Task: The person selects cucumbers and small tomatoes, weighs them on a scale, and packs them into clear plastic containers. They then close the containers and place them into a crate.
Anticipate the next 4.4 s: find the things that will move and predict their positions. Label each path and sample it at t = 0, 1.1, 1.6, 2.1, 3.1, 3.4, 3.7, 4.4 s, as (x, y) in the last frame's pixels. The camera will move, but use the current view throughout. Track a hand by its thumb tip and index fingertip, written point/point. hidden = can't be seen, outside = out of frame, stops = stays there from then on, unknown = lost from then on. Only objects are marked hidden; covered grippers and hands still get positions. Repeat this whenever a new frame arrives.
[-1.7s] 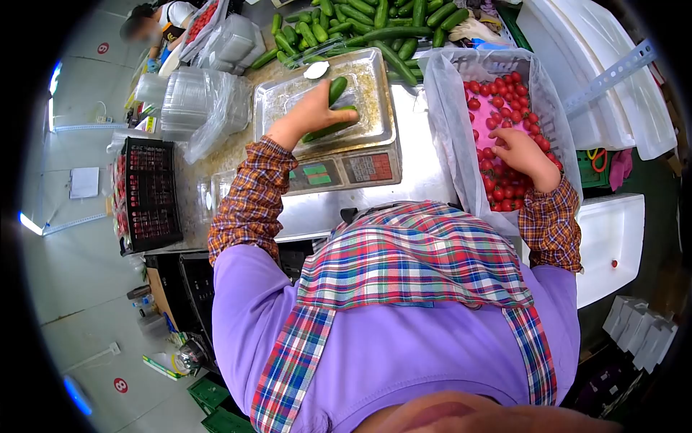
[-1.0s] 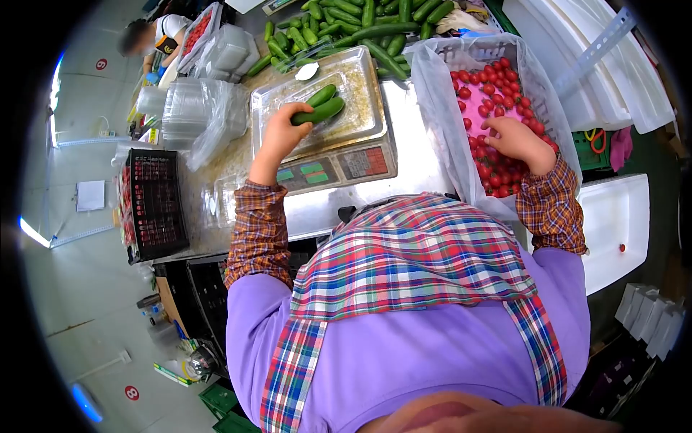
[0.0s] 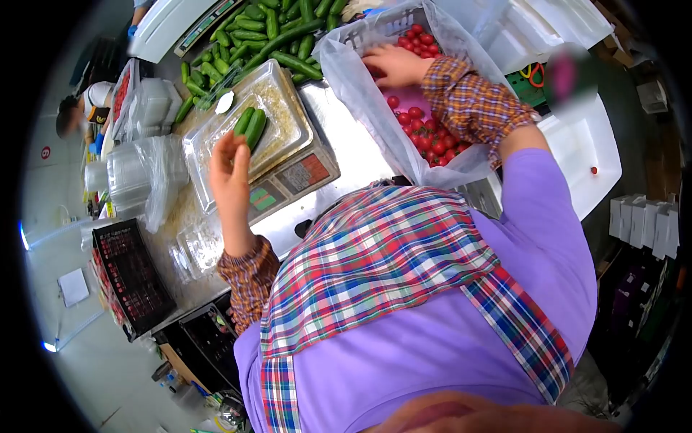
left hand: (242, 147)/(233, 134) (308, 189)/(302, 174) (311, 190)/(306, 178) (321, 189)/(317, 178) (322, 192)/(323, 185) stops
right hand: (379, 79)/(361, 61) (385, 69)/(384, 57) (375, 83)/(368, 67) (368, 80)/(363, 66) (365, 91)/(357, 76) (378, 102)/(369, 87) (391, 121)/(376, 105) (404, 126)/(382, 111)

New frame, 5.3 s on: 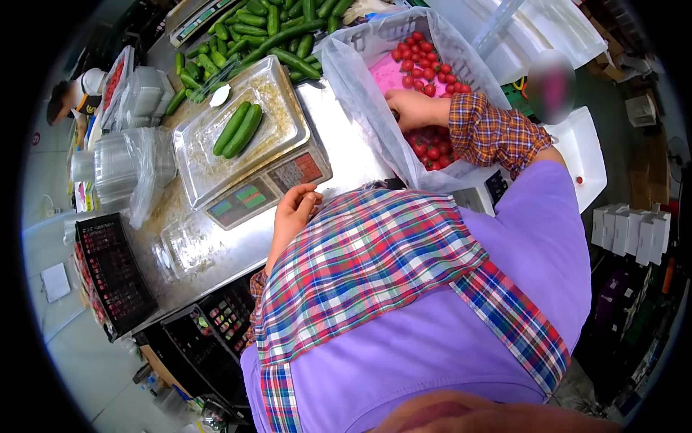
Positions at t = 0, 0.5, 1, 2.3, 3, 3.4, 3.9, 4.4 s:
handful of cherry tomatoes: hidden (391, 82) (275, 122) (239, 124) (238, 127) (238, 131) stops
left hand: (311, 194)/(315, 188) (301, 165)/(310, 157) (248, 120)/(275, 115) (214, 129)/(204, 121) (208, 122)/(205, 128) (206, 126)/(198, 123) (211, 147)/(209, 139) (226, 140)/(218, 143)
right hand: (392, 128)/(382, 114) (396, 65)/(377, 63) (275, 98)/(271, 103) (255, 128)/(240, 118) (243, 134)/(236, 118) (240, 140)/(232, 125) (223, 136)/(229, 130) (225, 123)/(229, 118)

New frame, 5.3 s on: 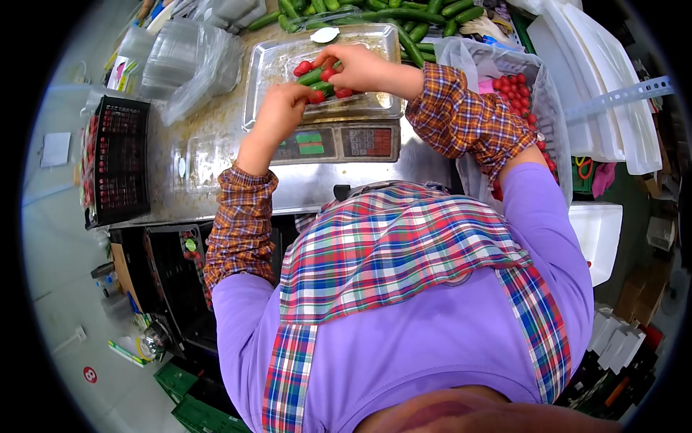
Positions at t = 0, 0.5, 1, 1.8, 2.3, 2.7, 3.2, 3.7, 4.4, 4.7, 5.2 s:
handful of cherry tomatoes: (325, 80) (330, 77) (340, 75) (339, 79) (330, 81) stops
handful of cherry tomatoes: hidden hidden hidden hidden hidden hidden (461, 102) (399, 127) (387, 114) (386, 122) (341, 71)
left hand: (303, 99)/(313, 95) (305, 98)/(315, 91) (324, 61)/(337, 51) (331, 60)/(343, 51) (305, 58)/(306, 46) (298, 112)/(300, 101) (352, 123)/(366, 115) (364, 113)/(390, 118) (342, 123)/(359, 127) (350, 143)/(351, 135) (305, 77)/(302, 63)
right hand: (334, 80)/(320, 64) (340, 51)/(330, 42) (393, 40)/(389, 33) (494, 119)/(498, 98) (477, 127)/(483, 115) (472, 136)/(468, 121) (463, 86)/(445, 77) (405, 106)/(380, 108) (393, 92)/(375, 88) (393, 103)/(374, 103) (358, 61)/(346, 47)

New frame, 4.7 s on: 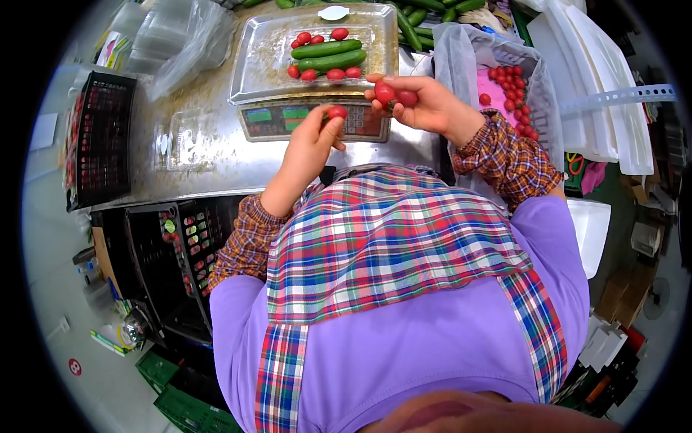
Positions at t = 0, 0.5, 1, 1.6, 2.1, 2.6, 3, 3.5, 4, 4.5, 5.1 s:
handful of cherry tomatoes: (381, 100) (336, 46) (318, 59) stops
left hand: (340, 118)/(341, 112) (297, 49)/(297, 36) (308, 24)/(303, 33) (259, 30)/(261, 24) (183, 71)/(190, 65) (299, 56)/(297, 51) (224, 36)/(228, 31) (311, 63)/(300, 56) (428, 153)/(422, 120) (391, 155)/(392, 149) (326, 65)/(312, 62)
right hand: (389, 78)/(369, 78) (355, 36)/(344, 23) (341, 7)/(354, 21) (350, 30)/(344, 11) (487, 99)/(489, 93) (481, 110)/(479, 105) (478, 142)/(477, 128) (476, 136)/(471, 122) (427, 101)/(410, 106) (385, 71)/(386, 65) (359, 75)/(365, 69)

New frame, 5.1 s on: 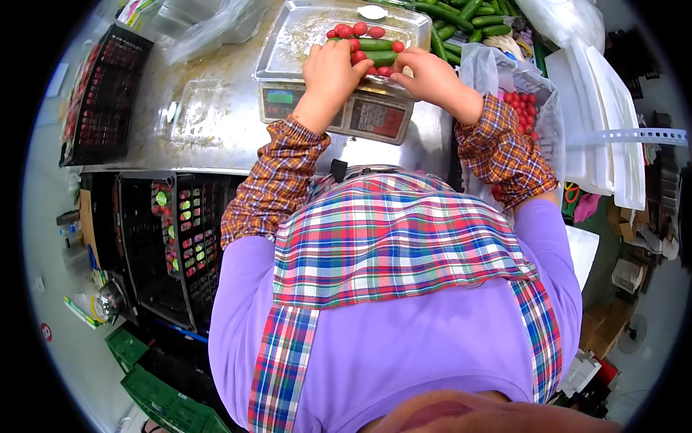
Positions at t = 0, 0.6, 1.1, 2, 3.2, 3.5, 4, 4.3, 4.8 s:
clear plastic clamshell container with label: (364, 47) (364, 47) (364, 47) (360, 51) (362, 50) (362, 50) (362, 51) (364, 44) (263, 68)
small green cucumber: (371, 58) (371, 58) (371, 58) (363, 53) (365, 54) (365, 54) (365, 55) (369, 50) (265, 71)
handful of cherry tomatoes: (362, 51) (362, 51) (362, 51) (359, 50) (359, 48) (359, 48) (361, 51) (363, 44) (265, 67)
left hand: (364, 60)/(351, 53) (302, 34)/(296, 32) (279, 20)/(275, 20) (322, 25)/(329, 20) (231, 30)/(230, 32) (226, 38)/(227, 39) (337, 41)/(310, 55) (347, 38)/(325, 49) (228, 66)/(234, 63)
right hand: (394, 76)/(400, 71) (412, 48)/(413, 41) (458, 54)/(457, 46) (438, 63)/(441, 56) (440, 62)/(441, 55) (442, 63)/(439, 53) (349, 329)/(318, 318) (311, 284)/(288, 276) (386, 113)/(377, 104)

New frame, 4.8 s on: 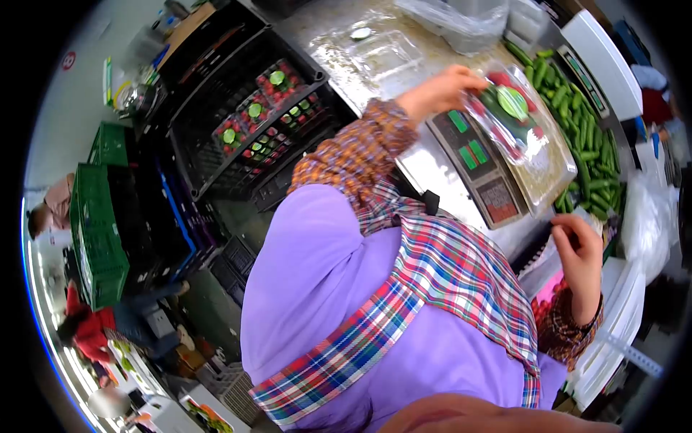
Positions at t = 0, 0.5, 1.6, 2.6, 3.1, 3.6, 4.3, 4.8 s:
clear plastic clamshell container with label: (505, 114) (222, 110) (239, 123) (232, 141) stops
small green cucumber: (504, 117) (225, 115) hidden hidden hidden hidden hidden hidden
handful of cherry tomatoes: (504, 114) (223, 111) hidden hidden hidden hidden hidden hidden
clear plastic clamshell container with label: (378, 53) (378, 53) (378, 53) (386, 62) (384, 54) (379, 44) (559, 140) (545, 152)
left hand: (485, 81)/(480, 80) (203, 108)/(203, 114) (245, 129)/(241, 136) (409, 90)/(401, 81) (413, 68)/(413, 68) (407, 48)/(400, 46) (543, 173)/(542, 173) (552, 209)/(557, 202)
right hand: (558, 231)/(558, 222) (587, 247)/(585, 245) (579, 281)/(576, 282) (544, 299)/(546, 298) (556, 299)/(555, 297) (548, 297)/(550, 294) (533, 302)/(540, 293) (528, 303)/(540, 283)

